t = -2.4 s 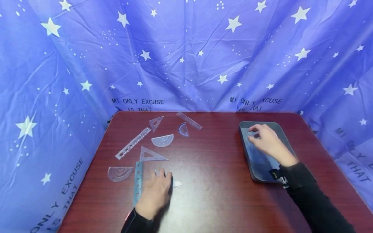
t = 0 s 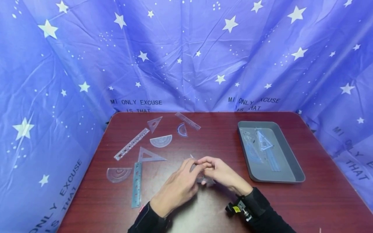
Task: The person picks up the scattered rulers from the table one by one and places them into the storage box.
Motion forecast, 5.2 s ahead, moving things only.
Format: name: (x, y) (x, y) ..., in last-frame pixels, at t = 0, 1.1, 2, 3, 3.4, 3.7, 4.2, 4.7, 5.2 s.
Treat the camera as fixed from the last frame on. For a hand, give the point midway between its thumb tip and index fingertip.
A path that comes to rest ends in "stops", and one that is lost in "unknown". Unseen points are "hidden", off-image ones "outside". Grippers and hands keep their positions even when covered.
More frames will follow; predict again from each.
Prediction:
small clear set square: (201, 173) (251, 131) (252, 138) stops
teal straight ruler: (136, 184) (136, 184) (136, 166) (151, 163) (170, 161) (181, 159) (189, 157) (193, 157) (213, 162)
left hand: (202, 176) (173, 169) (141, 176) (154, 169) (174, 169) (184, 169) (191, 171) (195, 170) (199, 166)
right hand: (202, 170) (258, 127) (262, 137) (242, 130) (216, 144) (200, 156) (192, 166) (196, 164) (216, 153)

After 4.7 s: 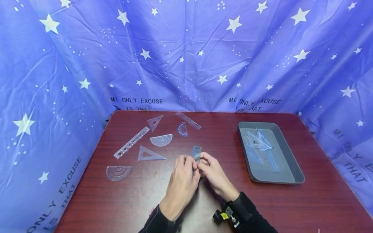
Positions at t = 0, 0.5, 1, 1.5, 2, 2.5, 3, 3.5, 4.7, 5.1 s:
teal straight ruler: (196, 157) (217, 163) (259, 140) (271, 141) (271, 142) (272, 143) (267, 140) stops
clear protractor: (118, 172) (118, 172) (118, 172) (118, 172) hidden hidden hidden hidden (199, 153) (204, 153)
left hand: (197, 170) (201, 166) (171, 161) (146, 164) (130, 173) (129, 172) (130, 170) (143, 164) (200, 156) (204, 154)
right hand: (198, 164) (218, 154) (261, 129) (275, 132) (278, 136) (277, 136) (269, 130) (243, 134) (200, 160) (205, 157)

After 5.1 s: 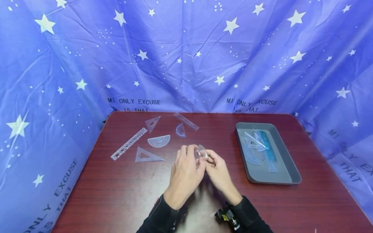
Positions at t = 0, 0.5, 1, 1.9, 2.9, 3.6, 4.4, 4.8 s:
clear protractor: (201, 154) (212, 156) (247, 150) (260, 164) (262, 172) stops
long clear set square: (145, 155) (145, 155) (145, 155) (145, 155) (145, 155) (145, 155) (145, 155) (158, 159)
left hand: (202, 154) (203, 157) (191, 162) (184, 162) (182, 163) (178, 162) (154, 160) (152, 160)
right hand: (202, 158) (217, 153) (252, 142) (260, 160) (257, 153) (235, 165) (237, 170) (237, 171)

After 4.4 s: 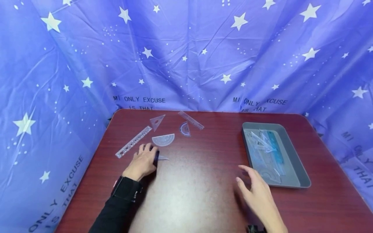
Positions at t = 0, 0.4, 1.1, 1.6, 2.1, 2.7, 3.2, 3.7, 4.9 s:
long clear set square: (159, 158) (158, 160) (160, 158) (161, 159) (186, 163) (218, 172) (218, 171) (228, 169) hidden
left hand: (157, 159) (156, 159) (158, 161) (159, 161) (185, 165) (215, 174) (217, 173) (215, 169) (197, 164)
right hand: (242, 172) (242, 173) (241, 174) (241, 176) (229, 176) (216, 172) (219, 171) (238, 165) unknown

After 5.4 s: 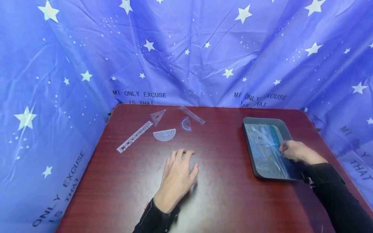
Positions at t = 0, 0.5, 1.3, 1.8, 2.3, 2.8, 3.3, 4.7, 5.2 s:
frosted white protractor: (165, 135) (165, 135) (165, 135) (170, 134) (172, 137) (171, 137) (170, 137) (218, 168) (221, 169)
left hand: (198, 160) (196, 159) (175, 145) (174, 141) (172, 140) (171, 139) (170, 141) (216, 171) (216, 170)
right hand: (287, 154) (272, 144) (228, 174) (229, 179) (232, 180) (231, 179) (230, 180) (222, 166) (231, 163)

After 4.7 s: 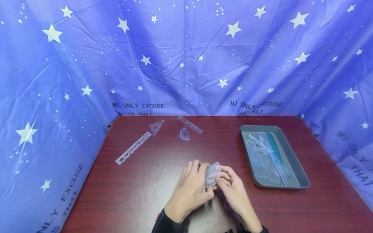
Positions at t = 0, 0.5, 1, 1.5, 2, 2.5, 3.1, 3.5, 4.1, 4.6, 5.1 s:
frosted white protractor: (212, 175) (216, 175) (253, 155) (260, 142) (251, 145) stops
long clear stencil ruler: (133, 148) (133, 148) (133, 148) (133, 148) (133, 148) (133, 148) (133, 148) (139, 143) (138, 144) (141, 143) (159, 141)
left hand: (212, 178) (212, 177) (198, 172) (197, 172) (197, 173) (188, 169) (150, 151) (141, 148) (138, 149) (142, 148) (158, 146)
right hand: (218, 173) (227, 169) (263, 146) (264, 132) (256, 137) (256, 138) (249, 157) (244, 177) (236, 187) (233, 186) (226, 181)

